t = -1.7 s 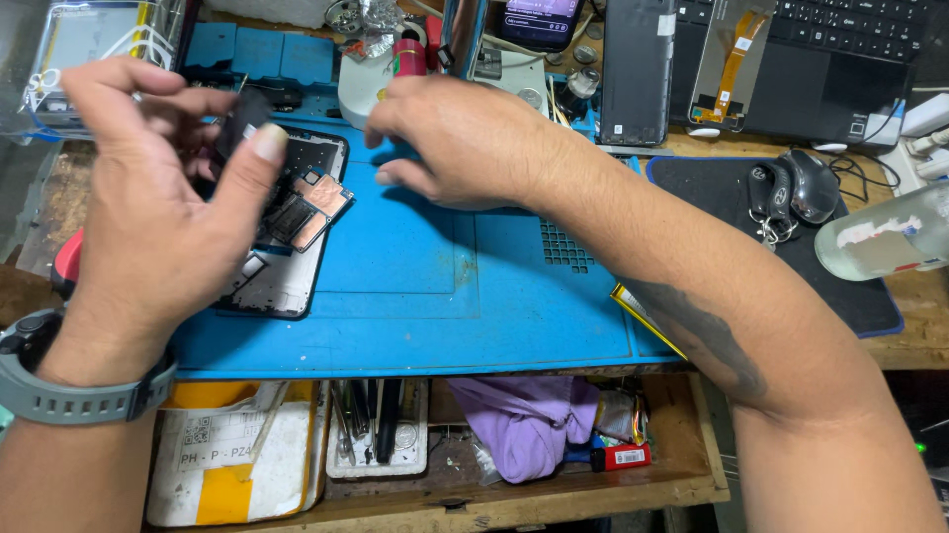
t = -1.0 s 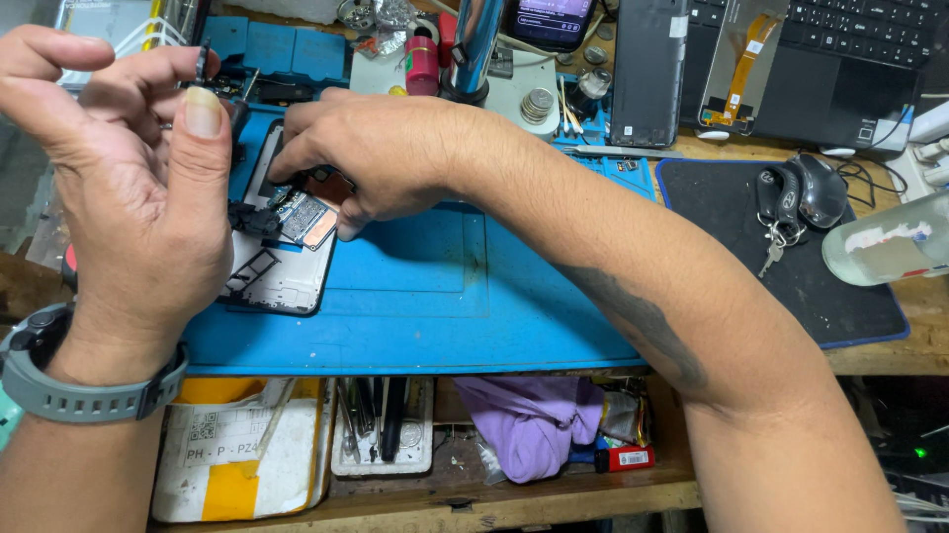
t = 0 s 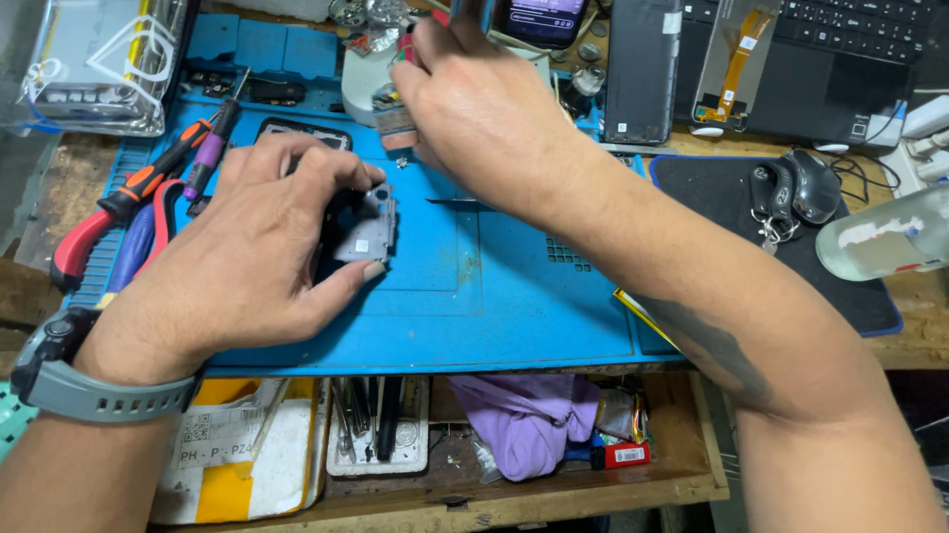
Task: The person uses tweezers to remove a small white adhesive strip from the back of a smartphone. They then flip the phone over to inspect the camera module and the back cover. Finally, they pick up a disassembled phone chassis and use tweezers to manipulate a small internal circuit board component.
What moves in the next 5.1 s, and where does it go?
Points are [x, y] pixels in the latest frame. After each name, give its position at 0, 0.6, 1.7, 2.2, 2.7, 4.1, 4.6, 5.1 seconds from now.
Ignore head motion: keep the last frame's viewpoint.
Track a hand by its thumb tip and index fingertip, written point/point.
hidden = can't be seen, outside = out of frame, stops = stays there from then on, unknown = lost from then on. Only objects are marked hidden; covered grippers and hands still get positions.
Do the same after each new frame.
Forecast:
phone chassis frame: [304, 138] [304, 138] [304, 138] [304, 138] [288, 209] [455, 308] stops
motherboard with copper shielding: [396, 121] [395, 171] hidden [385, 184] stops
black loudspeaker module: [245, 218] [245, 218] [253, 190] [479, 139] [610, 94] [576, 199] [581, 198] [565, 196]
left hand: [371, 275]/[370, 182] [247, 228]/[207, 178] [243, 283]/[220, 278] [364, 258]/[336, 268] [319, 285]/[220, 223] [399, 211]/[387, 118] [372, 231]/[354, 112] [368, 245]/[346, 108]
right hand: [427, 132]/[426, 88] [406, 198]/[402, 132] [279, 208]/[264, 176] [503, 164]/[502, 131] [649, 122]/[657, 102] [589, 166]/[574, 140] [583, 210]/[559, 169] [582, 187]/[564, 182]

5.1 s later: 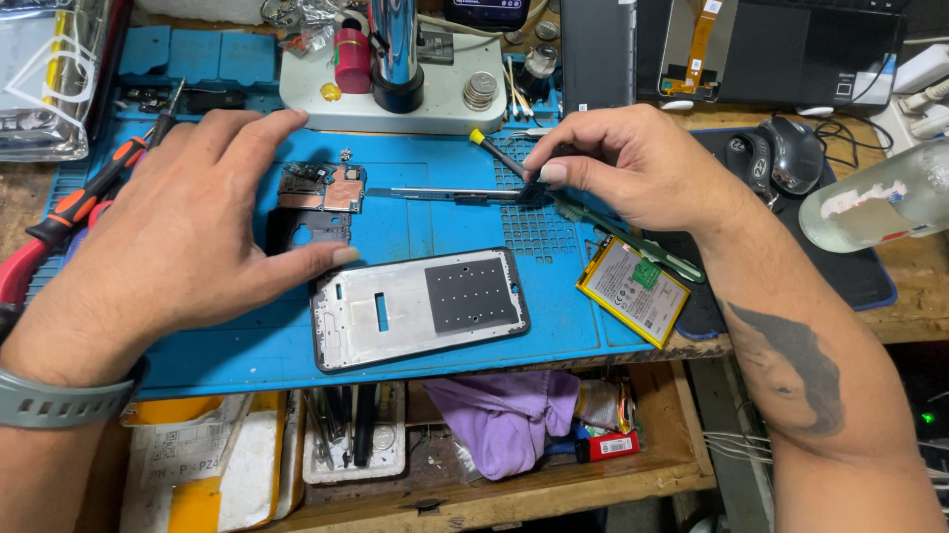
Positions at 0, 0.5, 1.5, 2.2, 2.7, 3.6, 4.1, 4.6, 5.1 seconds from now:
phone chassis frame: [420, 309] [420, 309] [420, 309] [420, 309] [420, 309] [416, 306] [423, 283] [425, 291] [426, 302]
black loudspeaker module: [537, 184] [544, 163] [562, 118] [581, 133] [511, 202] stops
silver utility knife: [452, 194] [452, 194] [473, 190] [472, 160] [445, 151] [445, 151] [445, 151] [449, 132] [460, 162]
metal tweezers: [538, 131] [538, 131] [538, 131] [538, 131] [547, 133] [560, 135] [539, 135] [554, 120] [579, 142]
left hand: [331, 250]/[291, 111] [343, 253]/[303, 103] [435, 208]/[428, 185] [423, 152]/[412, 150] [415, 354]/[413, 214] [342, 364]/[327, 189] [354, 337]/[284, 195] [357, 347]/[292, 194] [399, 367]/[389, 257]
right hand: [552, 172]/[533, 169] [556, 150]/[543, 145] [566, 140]/[544, 98] [558, 143]/[545, 126] [509, 220]/[495, 202] [588, 134]/[595, 125] [551, 150]/[556, 124] [568, 126]/[579, 120] [598, 145]/[604, 127]

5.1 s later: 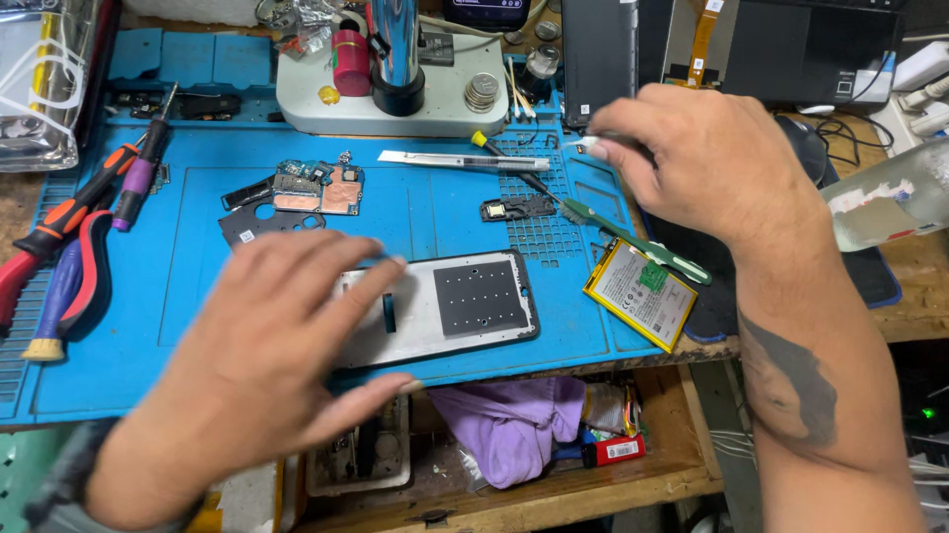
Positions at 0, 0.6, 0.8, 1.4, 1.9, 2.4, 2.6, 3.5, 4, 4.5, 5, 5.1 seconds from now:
phone chassis frame: [430, 308] [424, 296] [425, 300] [426, 304] [427, 305] [431, 304] [435, 302] [398, 313] [445, 303] stops
metal tweezers: [584, 144] [534, 226] [524, 242] [519, 241] [535, 236] [493, 240] [477, 241] [400, 243] [481, 232] [513, 235] [496, 237] [538, 217]
left hand: [403, 375]/[392, 263] [467, 392]/[479, 311] [450, 385]/[475, 310] [460, 383]/[479, 310] [471, 371]/[480, 305] [478, 368]/[484, 303] [482, 367]/[486, 303] [492, 360]/[489, 299] [493, 367]/[495, 303] stops
right hand: [600, 146]/[606, 128] [586, 239]/[549, 216] [569, 255]/[538, 237] [564, 252]/[529, 238] [562, 259]/[511, 240] [528, 264]/[472, 241] [516, 267]/[458, 242] [439, 285]/[375, 250] [528, 254]/[465, 236] [553, 253]/[490, 240] [570, 250]/[507, 232] [600, 227]/[559, 199]

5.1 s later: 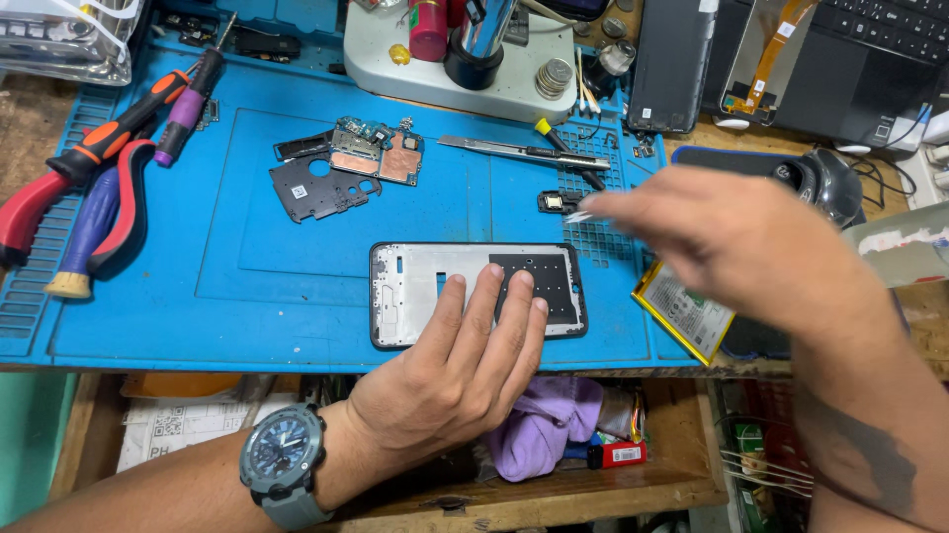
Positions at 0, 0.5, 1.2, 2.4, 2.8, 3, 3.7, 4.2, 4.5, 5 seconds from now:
phone chassis frame: [474, 290] [490, 293] [436, 282] [466, 295] [469, 302] [470, 304] [448, 311] stops
metal tweezers: [581, 216] [647, 204] [736, 212] stops
small blue circuit board: [365, 130] [365, 130] [365, 130] [365, 130] [365, 130] [365, 130] [365, 130] [340, 132] [344, 134] [417, 171]
left hand: [516, 360]/[529, 296] [496, 356]/[485, 246] [489, 395]/[325, 123] [439, 348]/[437, 246] [440, 357]/[436, 252] [439, 355]/[430, 253] [313, 163]/[288, 71] [317, 141]/[304, 113] [322, 140]/[303, 120] [476, 276]/[487, 258]
right hand: [638, 235]/[603, 201] [665, 218]/[663, 198] [517, 416]/[518, 226] [551, 356]/[534, 213] [580, 222]/[592, 160] [616, 164]/[630, 157] [613, 154]/[625, 150] [594, 173]/[604, 158] [592, 171]/[601, 157] [540, 287]/[548, 236]

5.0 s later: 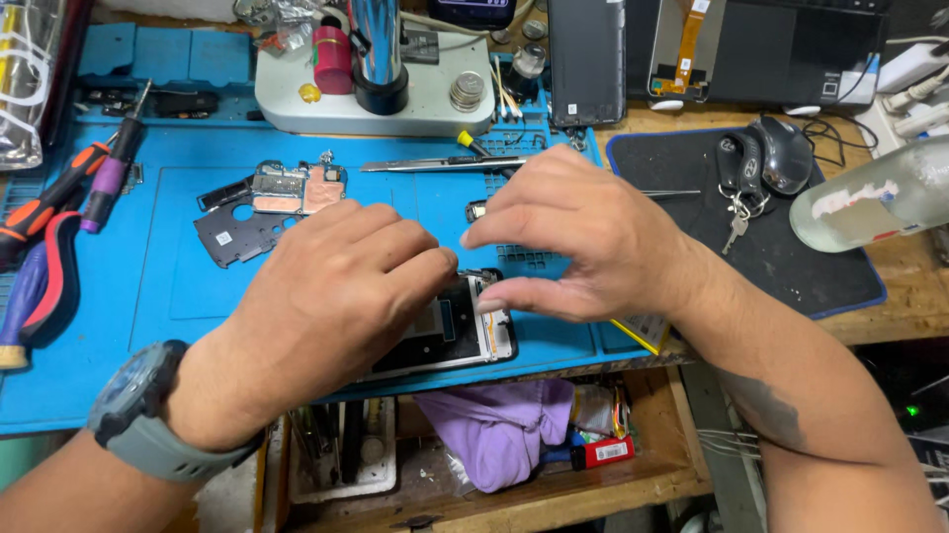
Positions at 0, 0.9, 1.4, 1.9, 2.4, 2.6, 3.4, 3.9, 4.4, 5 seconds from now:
phone chassis frame: [430, 329] [429, 321] [403, 326] stops
small blue circuit board: [358, 197] [497, 246] [495, 262] [501, 266] [498, 264] [502, 267] [499, 273] [488, 270] [494, 283] [506, 277]
left hand: [422, 292]/[427, 273] [446, 384]/[439, 259] [417, 380]/[413, 250] [419, 379]/[412, 249] [417, 375]/[411, 248] stops
right hand: [486, 295]/[483, 244] [527, 250]/[511, 237] [540, 257]/[520, 228] [522, 289]/[481, 255] [521, 287]/[485, 230] [526, 292]/[489, 241] [516, 305]/[505, 276] [518, 288]/[498, 265] [513, 308]/[484, 265] [519, 290]/[494, 261]

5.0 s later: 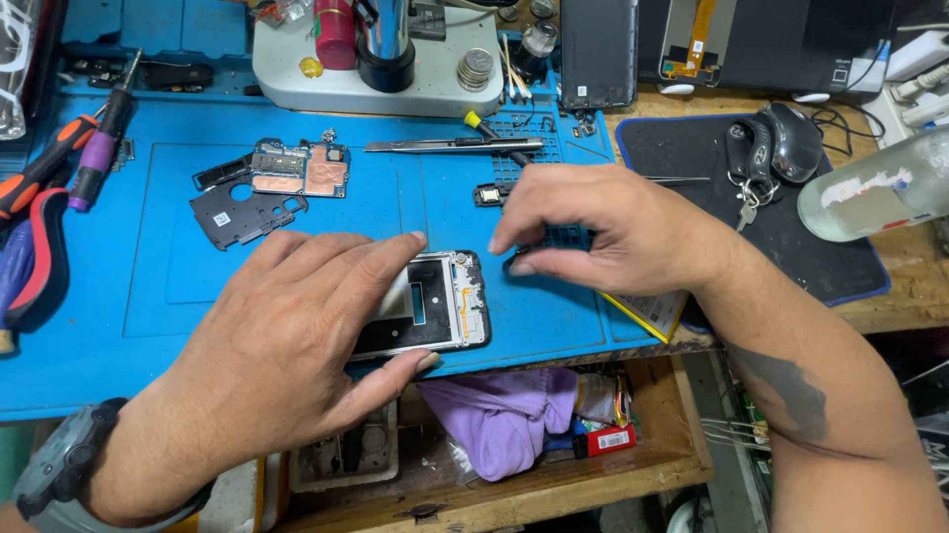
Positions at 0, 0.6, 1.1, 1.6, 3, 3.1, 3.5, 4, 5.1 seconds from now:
phone chassis frame: [403, 308] [403, 307] [414, 308] [425, 309] [422, 310] [424, 311] [416, 302] [416, 302] [426, 320]
small blue circuit board: [512, 264] [505, 264] [499, 262] [480, 287] [468, 282] [469, 284] [469, 286] [470, 286] [469, 300]
left hand: [422, 355]/[410, 234] [423, 356]/[408, 240] [439, 368]/[427, 260] [434, 355]/[426, 260] [436, 356]/[428, 263] [436, 357]/[430, 265] [437, 363]/[451, 291] [434, 363]/[456, 288] [416, 361]/[441, 294]
right hand: [524, 277]/[500, 247] [531, 305]/[510, 241] [516, 296]/[506, 250] [498, 320]/[493, 279] [499, 317]/[482, 285] [508, 300]/[488, 275] [518, 306]/[495, 291] [519, 312]/[496, 298] [499, 322]/[471, 289]

